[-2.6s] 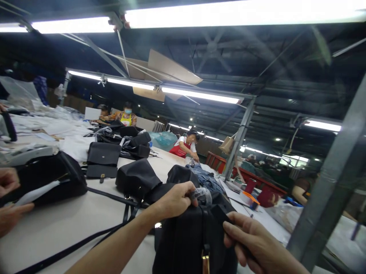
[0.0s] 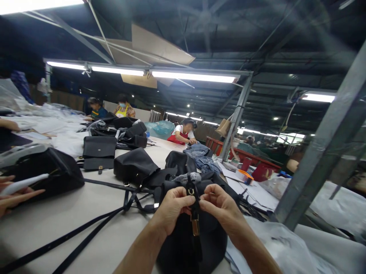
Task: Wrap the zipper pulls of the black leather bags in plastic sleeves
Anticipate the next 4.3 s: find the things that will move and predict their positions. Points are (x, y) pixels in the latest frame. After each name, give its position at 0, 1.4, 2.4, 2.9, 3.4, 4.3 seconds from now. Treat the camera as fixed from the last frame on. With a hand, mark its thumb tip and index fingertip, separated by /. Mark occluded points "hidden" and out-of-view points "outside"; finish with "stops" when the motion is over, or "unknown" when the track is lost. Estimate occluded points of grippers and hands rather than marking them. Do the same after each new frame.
black leather backpack with gold clasp: (193, 230) (185, 229) (193, 221) (191, 224) (186, 210) (186, 216)
left hand: (198, 201)/(190, 203) (188, 214)/(183, 197) (197, 173)/(202, 176) (203, 192)/(202, 203) (178, 171)/(175, 177) (186, 188)/(187, 192)
right hand: (198, 201)/(204, 196) (191, 207)/(199, 198) (203, 219)/(207, 218) (203, 229)/(208, 231) outside (243, 269)/(240, 261)

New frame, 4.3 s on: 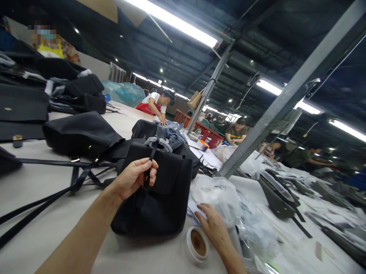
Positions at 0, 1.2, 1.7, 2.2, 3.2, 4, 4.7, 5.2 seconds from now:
black leather backpack with gold clasp: (154, 192) (154, 197) (153, 200) (147, 214) (148, 206) (154, 198) (152, 200) (151, 194)
translucent plastic sleeve: hidden hidden (211, 207) (179, 200) (132, 212) (140, 207) (140, 210) (133, 196)
left hand: (155, 163)/(156, 167) (152, 173)/(154, 177) (151, 173)/(146, 177) (145, 183)/(140, 185) (138, 189)/(134, 199) (125, 186)/(132, 185) (140, 202)/(139, 193) (135, 192)/(132, 183)
right hand: (198, 215)/(195, 210) (201, 212)/(201, 217) (206, 199)/(208, 200) (182, 207)/(182, 183) (139, 190)/(134, 188) (140, 194)/(155, 164) (138, 192)/(147, 168) (138, 165)/(137, 167)

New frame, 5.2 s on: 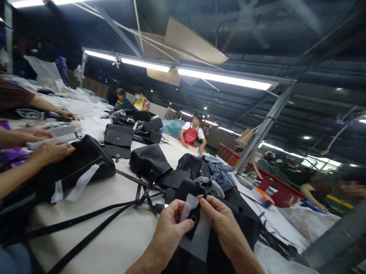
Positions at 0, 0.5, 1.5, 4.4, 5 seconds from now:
black leather backpack with gold clasp: (210, 232) (212, 230) (211, 229) (211, 243) (213, 244)
translucent plastic sleeve: (194, 227) (200, 232) (197, 229) (225, 236) (218, 241)
left hand: (198, 223)/(194, 213) (197, 208)/(190, 225) (192, 220)/(193, 224) (232, 234)/(230, 230) (220, 237)/(225, 239)
right hand: (200, 199)/(196, 200) (202, 200)/(199, 205) (200, 201)/(201, 210) (230, 259)/(226, 269) (212, 198)/(208, 209)

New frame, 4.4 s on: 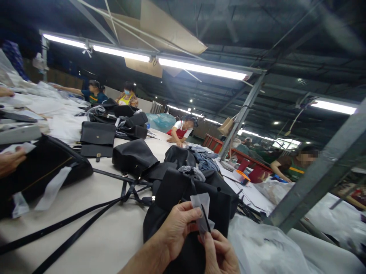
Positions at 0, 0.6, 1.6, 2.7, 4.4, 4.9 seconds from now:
translucent plastic sleeve: (202, 215) (195, 220) (193, 229) (190, 221) (197, 221) (192, 222)
left hand: (206, 212)/(207, 209) (197, 217)/(202, 218) (196, 209)/(195, 213) (200, 207)/(199, 211) (195, 201)/(198, 207) (200, 216)/(198, 222)
right hand: (206, 233)/(204, 242) (189, 183)/(187, 194) (185, 190)/(181, 195) (192, 228)/(191, 240) (197, 246)/(195, 239) unknown

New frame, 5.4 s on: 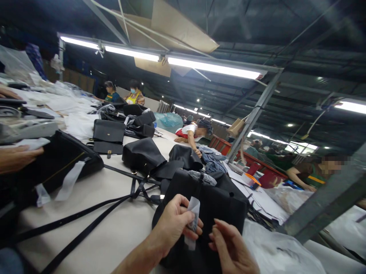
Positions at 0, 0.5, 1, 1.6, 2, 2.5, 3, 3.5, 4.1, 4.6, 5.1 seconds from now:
black leather backpack with gold clasp: (200, 223) (197, 222) (197, 220) (198, 221) (200, 227) (200, 228) (203, 231) (202, 229) (200, 226) (202, 229) (203, 223)
translucent plastic sleeve: (192, 221) (188, 219) (191, 214) (192, 205) (188, 218) (193, 207) (190, 219) (194, 222) (201, 218) (201, 220) (197, 211)
left hand: (200, 215)/(192, 210) (196, 202)/(188, 211) (190, 201)/(190, 210) (192, 204)/(193, 207) (198, 207)/(194, 209) (196, 205)/(193, 209) (198, 205)/(194, 209) (204, 202)/(195, 207) (206, 202)/(198, 208) (207, 206)/(202, 213) (201, 203)/(200, 208)

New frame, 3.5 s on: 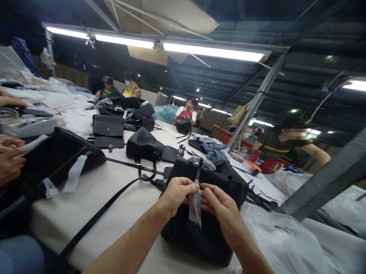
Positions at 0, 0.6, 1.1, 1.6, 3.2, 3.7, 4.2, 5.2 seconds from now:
black leather backpack with gold clasp: (203, 211) (201, 208) (203, 211) (203, 205) (194, 206) stops
translucent plastic sleeve: (195, 205) (202, 201) (202, 203) (198, 195) (195, 190) (194, 190) (194, 196) (190, 201)
left hand: (204, 186)/(196, 191) (206, 186)/(199, 192) (207, 190)/(202, 196) (202, 187)/(200, 192) (195, 189)/(197, 194) (193, 194)/(197, 197) (196, 192)/(198, 192) (191, 193)/(185, 190)
right hand: (205, 188)/(199, 185) (205, 217)/(205, 216) (204, 223)/(198, 217) outside unknown

